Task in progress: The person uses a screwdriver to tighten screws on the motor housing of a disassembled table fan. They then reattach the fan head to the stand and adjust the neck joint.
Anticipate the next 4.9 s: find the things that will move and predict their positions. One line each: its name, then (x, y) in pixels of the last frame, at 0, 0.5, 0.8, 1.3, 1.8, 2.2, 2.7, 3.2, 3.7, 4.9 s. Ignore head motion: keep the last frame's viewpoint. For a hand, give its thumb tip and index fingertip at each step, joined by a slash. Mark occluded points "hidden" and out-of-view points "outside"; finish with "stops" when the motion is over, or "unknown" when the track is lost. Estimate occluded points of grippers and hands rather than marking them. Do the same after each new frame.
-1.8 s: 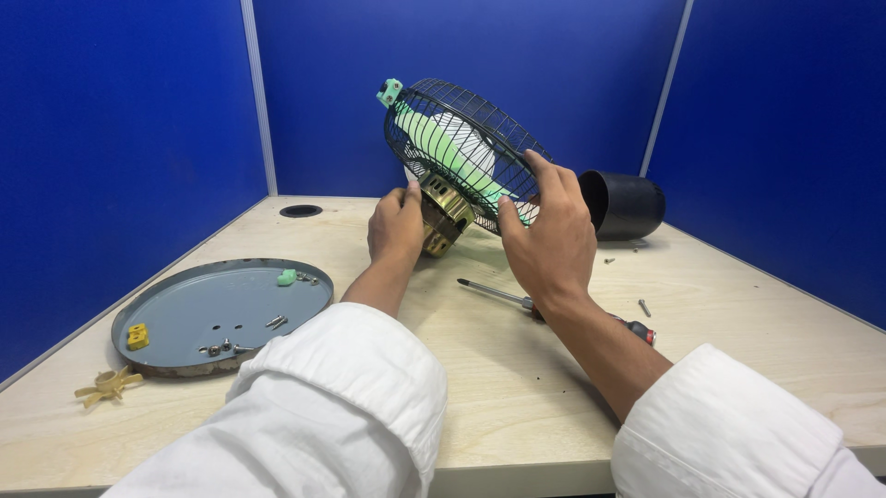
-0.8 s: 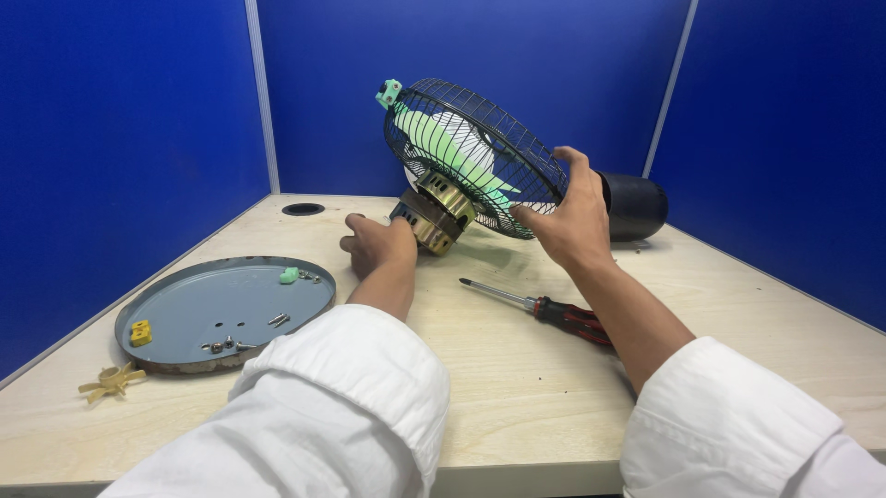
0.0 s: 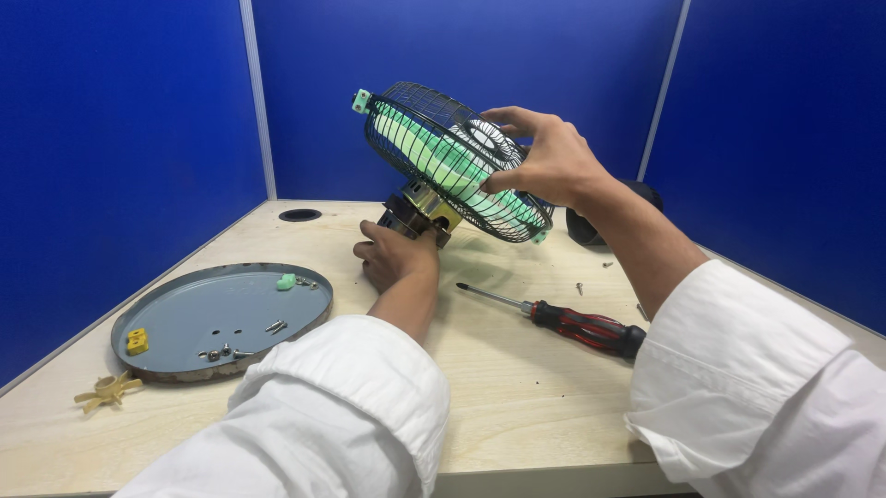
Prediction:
green table fan with black wire cage: (454, 166) (443, 172) (435, 179) (438, 178) (436, 127) (497, 67) (507, 98) (483, 109) (476, 112) (467, 117)
left hand: (436, 233)/(370, 229) (435, 213)/(367, 240) (404, 205)/(371, 235) (399, 204)/(379, 238) (393, 149)/(348, 181) (430, 17)/(359, 5) (444, 109)/(382, 66) (439, 150)/(379, 114) (432, 139)/(422, 145) (442, 147)/(409, 112)
right hand: (492, 195)/(486, 119) (475, 183)/(486, 119) (481, 179)/(482, 129) (503, 236)/(519, 187) (474, 213)/(507, 119) (507, 115)/(573, 67) (525, 132)/(571, 97) (521, 263)/(520, 261) (498, 290)/(517, 281) (534, 240)/(524, 243)

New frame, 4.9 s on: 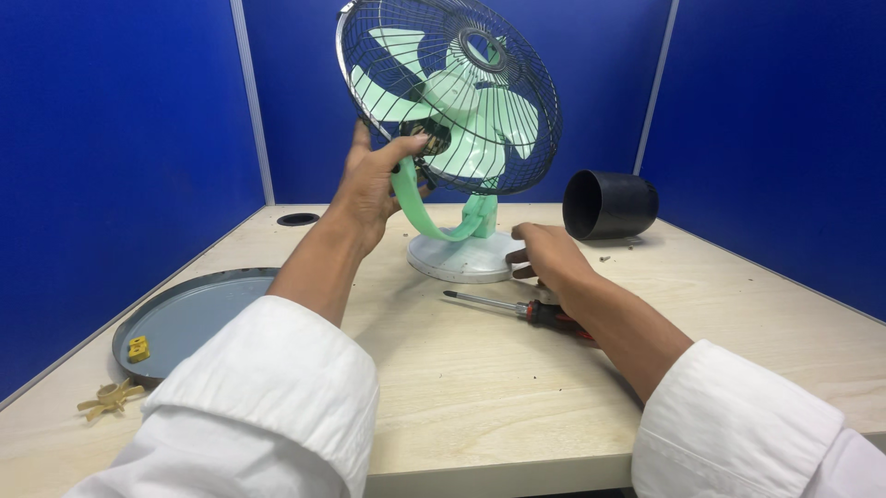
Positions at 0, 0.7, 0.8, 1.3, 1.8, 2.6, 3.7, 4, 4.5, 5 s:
green table fan with black wire cage: (450, 111) (447, 111) (448, 110) (450, 111) (448, 111) (449, 109) (422, 111) (415, 115) (413, 113) (427, 109)
left hand: (423, 140)/(391, 107) (399, 138)/(382, 115) (396, 134)/(387, 115) (401, 146)/(382, 120) (390, 137)/(385, 138) (468, 241)/(445, 241) (366, 208)/(381, 230) (359, 216)/(356, 235) (428, 257)/(411, 248) (427, 256)/(416, 238)
right hand: (522, 233)/(512, 236) (542, 180)/(518, 191) (542, 180)/(521, 191) (535, 187)/(531, 190) (543, 196)/(526, 210) (476, 292)/(490, 256) (475, 269)/(488, 252) (486, 248)/(502, 234) (480, 233)/(471, 215) (474, 233)/(471, 229)

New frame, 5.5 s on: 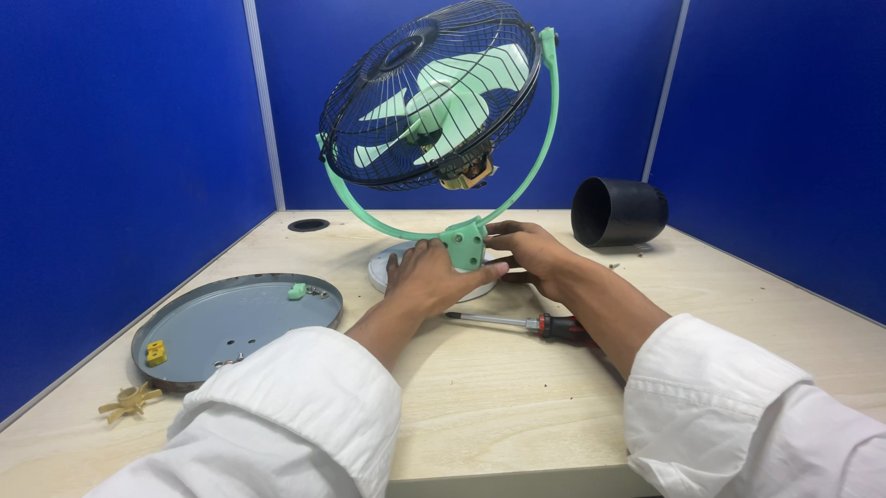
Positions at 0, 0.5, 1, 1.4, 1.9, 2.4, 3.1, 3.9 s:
green table fan with black wire cage: (438, 119) (458, 119) (480, 115) (474, 109) (472, 109) (478, 109) (465, 102) (405, 107)
left hand: (503, 279)/(454, 268) (491, 306)/(448, 264) (433, 296)/(440, 248) (450, 283)/(435, 246) (441, 258)/(415, 232) (428, 254)/(411, 237) (418, 224)/(406, 219) (386, 204)/(387, 218)
right hand: (488, 240)/(485, 235) (480, 245)/(491, 246) (478, 259)/(467, 248) (476, 272)/(451, 250) (496, 279)/(484, 265) (482, 289)/(474, 263) (443, 304)/(437, 264) (422, 257)/(421, 231)

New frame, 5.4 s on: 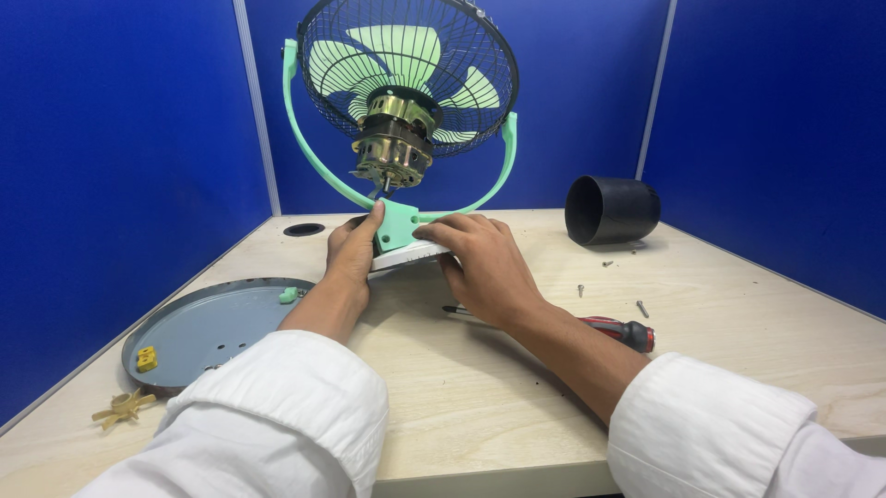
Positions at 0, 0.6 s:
green table fan with black wire cage: (401, 105) (370, 108)
left hand: (381, 204)/(388, 219) (358, 180)/(379, 211)

